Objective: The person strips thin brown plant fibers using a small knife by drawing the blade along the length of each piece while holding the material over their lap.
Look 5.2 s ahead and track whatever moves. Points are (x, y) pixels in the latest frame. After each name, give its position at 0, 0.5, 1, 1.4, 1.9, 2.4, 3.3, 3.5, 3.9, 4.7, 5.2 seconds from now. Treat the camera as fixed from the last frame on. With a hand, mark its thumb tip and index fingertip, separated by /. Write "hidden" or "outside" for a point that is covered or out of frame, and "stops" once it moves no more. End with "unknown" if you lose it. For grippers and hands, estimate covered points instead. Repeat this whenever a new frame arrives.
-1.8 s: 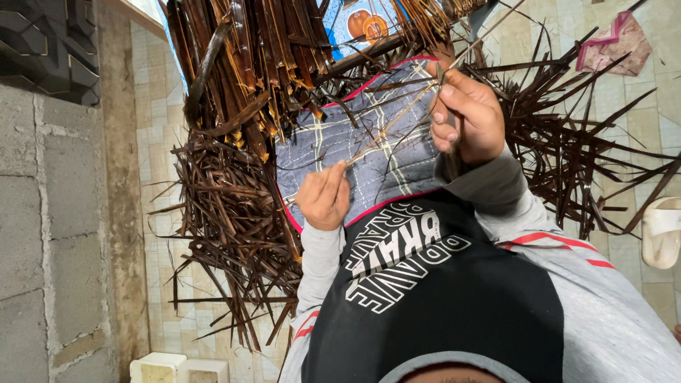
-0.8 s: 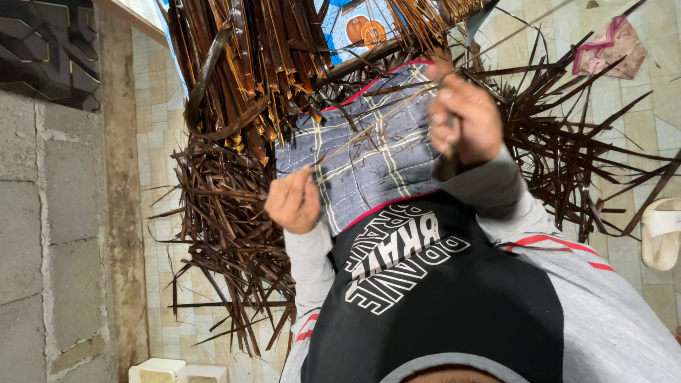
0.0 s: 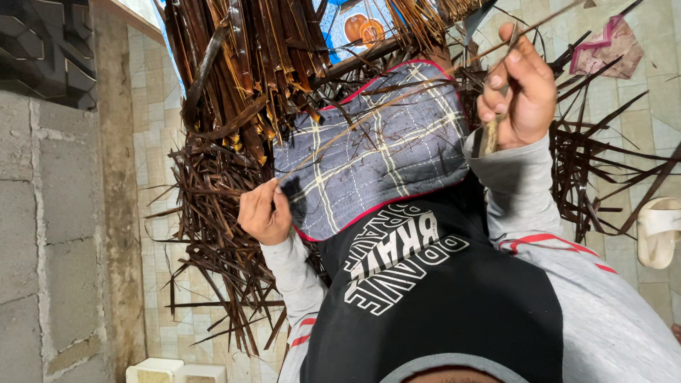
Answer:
small knife: (500, 94) (446, 127) (474, 107) (483, 106) (489, 97) (424, 144) (456, 111) (456, 109) (459, 107) (453, 116) (427, 139)
thin brown palm leaf rib: (426, 87) (432, 89) (424, 93) (422, 91) (423, 94) (428, 93) (390, 117) stops
left hand: (275, 186)/(275, 180) (301, 181)/(305, 176) (282, 188)/(283, 183) (279, 187)/(281, 183) (288, 185)/(289, 172) (347, 156)/(353, 148) (313, 173)/(316, 165) (313, 174)/(315, 166) (325, 159)/(324, 147) (323, 156)/(328, 150) (333, 158)/(337, 150)
right hand: (510, 56)/(505, 29) (439, 105)/(428, 71) (474, 80)/(462, 53) (483, 73)/(471, 46) (495, 63)/(486, 36) (413, 122)/(400, 94) (454, 84)/(443, 58) (453, 83)/(445, 55) (457, 78)/(452, 49) (451, 85)/(440, 52) (418, 114)/(405, 84)

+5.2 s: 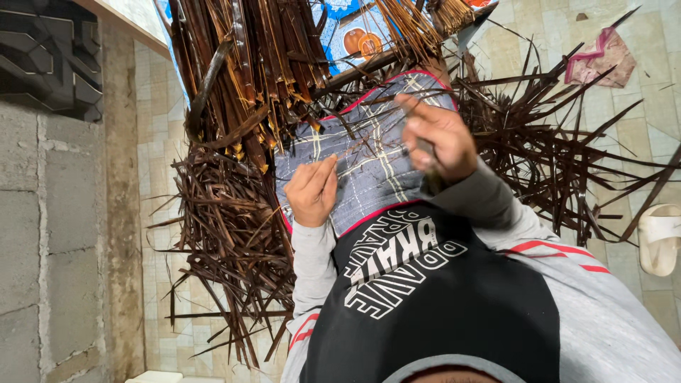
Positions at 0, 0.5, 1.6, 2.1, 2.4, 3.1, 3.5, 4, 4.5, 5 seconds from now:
small knife: (424, 147) (510, 94) (388, 166) (414, 148) (392, 162) (391, 159) (409, 153) (393, 162) (419, 149) (403, 152)
thin brown palm leaf rib: (388, 122) (388, 118) (376, 143) (379, 147) (379, 145) (382, 143) (382, 147) (380, 143) (383, 145) (378, 150)
left hand: (333, 166)/(336, 158) (296, 171)/(295, 164) (354, 169)/(360, 164) (352, 179)/(356, 176) (355, 171)/(360, 163) (357, 172)/(364, 166) (357, 176)/(365, 171) (353, 175)/(360, 169) (358, 179)/(365, 173) (350, 179)/(358, 176)
right hand: (415, 123)/(401, 94) (527, 47)/(535, 16) (383, 159)/(365, 142) (406, 133)/(389, 110) (386, 154)/(368, 131) (390, 152)/(372, 137) (401, 138)/(386, 121) (393, 154)/(374, 136) (407, 131)/(391, 112) (401, 147)/(381, 127)

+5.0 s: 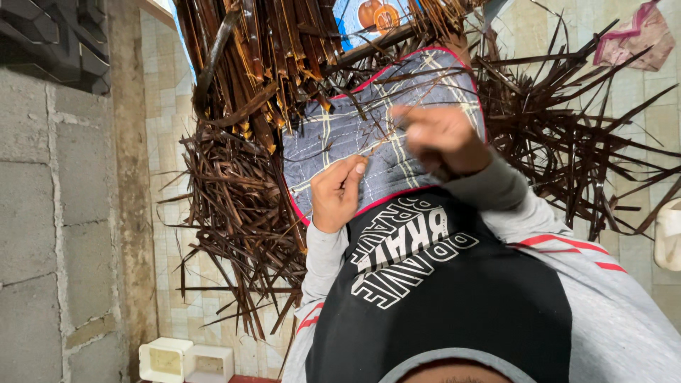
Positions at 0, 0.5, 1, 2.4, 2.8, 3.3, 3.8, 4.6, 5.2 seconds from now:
small knife: (417, 136) (441, 130) (422, 136) (411, 143) (407, 150) (413, 144) (462, 116) (441, 137) (418, 142)
thin brown palm leaf rib: (392, 133) (396, 134) (398, 134) (396, 132) (394, 134) (398, 134) (405, 128) (403, 127) (398, 130)
left hand: (361, 163)/(368, 160) (362, 170)/(368, 168) (362, 168)/(371, 164) (369, 151)/(374, 144) (372, 153)/(378, 145) (378, 155)/(386, 148) (373, 164)/(381, 160) (369, 161)/(376, 156) (369, 159)/(375, 153)
right hand: (415, 131)/(395, 108) (429, 113)/(413, 91) (419, 132)/(400, 108) (410, 141)/(399, 118) (406, 153)/(393, 128) (413, 139)/(395, 117) (457, 96)/(442, 76) (432, 119)/(417, 96) (415, 141)/(400, 115)

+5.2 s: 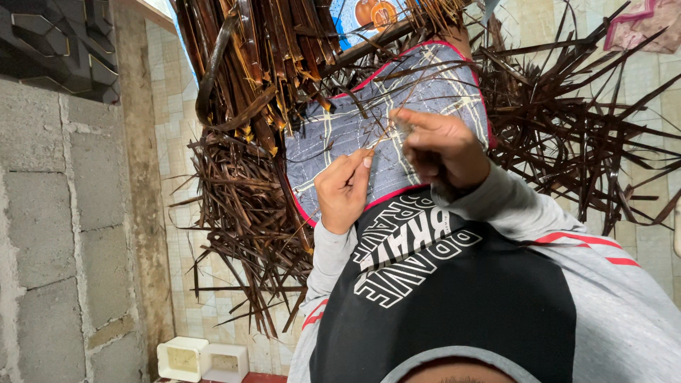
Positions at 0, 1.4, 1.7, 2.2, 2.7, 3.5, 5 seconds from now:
small knife: (415, 140) (437, 129) (414, 141) (412, 144) (460, 121) (423, 144) (445, 139)
thin brown palm leaf rib: (395, 129) (403, 131) (400, 137) (399, 138) (401, 135) (398, 142) (297, 154)
left hand: (366, 159)/(372, 153) (374, 165)/(382, 161) (374, 164)/(382, 162) (371, 163)/(378, 159) (361, 168)/(368, 165) (368, 168)/(373, 160) (205, 187)/(218, 172)
right hand: (413, 139)/(397, 114) (430, 116)/(413, 93) (414, 140)/(391, 120) (412, 145)/(388, 126) (452, 102)/(434, 78) (421, 147)/(397, 127) (439, 133)/(423, 123)

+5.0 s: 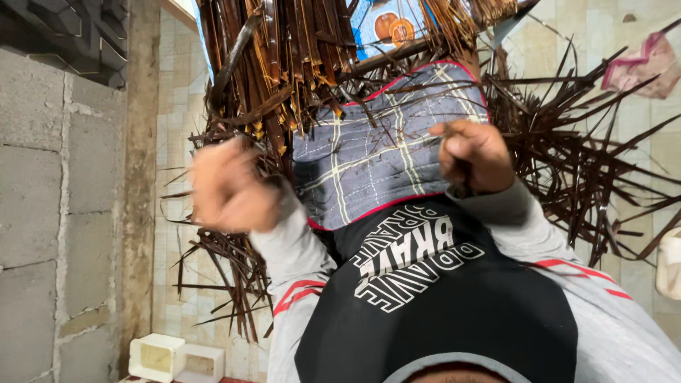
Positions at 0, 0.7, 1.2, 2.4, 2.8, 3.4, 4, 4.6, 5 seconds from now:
small knife: (455, 149) (409, 182) (409, 179) (490, 117) (498, 117) (513, 152) (474, 83) (424, 96) (449, 73)
thin brown palm leaf rib: (319, 144) (233, 215) hidden (523, 113) (521, 119) (465, 215) (452, 104) (463, 74) (521, 47)
gray plaid mat with red trim: (389, 143) (389, 143) (389, 143) (388, 136) (388, 136) (388, 164) (382, 160) (382, 153) (381, 153)
left hand: (228, 166)/(243, 152) outside unknown
right hand: (450, 142)/(435, 133) (405, 194)/(385, 185) (404, 190)/(387, 185) (459, 126)/(490, 122) (466, 132)/(485, 132) (496, 175)/(503, 163) (446, 98)/(473, 101) (403, 89)/(420, 95) (432, 66)/(447, 75)

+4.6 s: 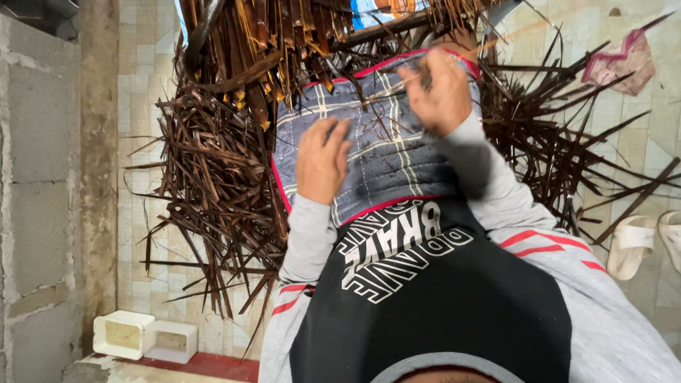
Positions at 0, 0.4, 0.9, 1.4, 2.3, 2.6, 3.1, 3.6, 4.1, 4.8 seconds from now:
small knife: (425, 77) (452, 53) (417, 89) (477, 89) (495, 75) (482, 75) (494, 29) (478, 33) (475, 58) (491, 117)
thin brown palm leaf rib: (468, 55) (532, 31) (466, 56) (482, 72) (487, 30) (470, 48) (474, 5) hidden hidden hidden
gray plaid mat with red trim: (375, 136) (373, 135) (374, 131) (377, 127) (378, 126) (379, 127) (391, 111) (387, 112) (376, 109) (384, 132)
left hand: (352, 141)/(347, 121) (311, 135)/(295, 120) (356, 128)/(360, 114) (342, 115)/(344, 104) (344, 115)/(346, 106) (341, 109)/(343, 101) (338, 86)/(342, 77) (334, 85)/(338, 75) (323, 101)/(326, 91) (332, 124)/(333, 117)
right hand: (403, 67)/(420, 75) (435, 44)/(449, 55) (396, 88)/(418, 91) (457, 91)/(466, 71) (473, 77)/(491, 73) (456, 91)/(473, 82) (481, 60)/(500, 55) (475, 61)/(490, 53) (465, 69)/(475, 72) (477, 113)/(490, 107)

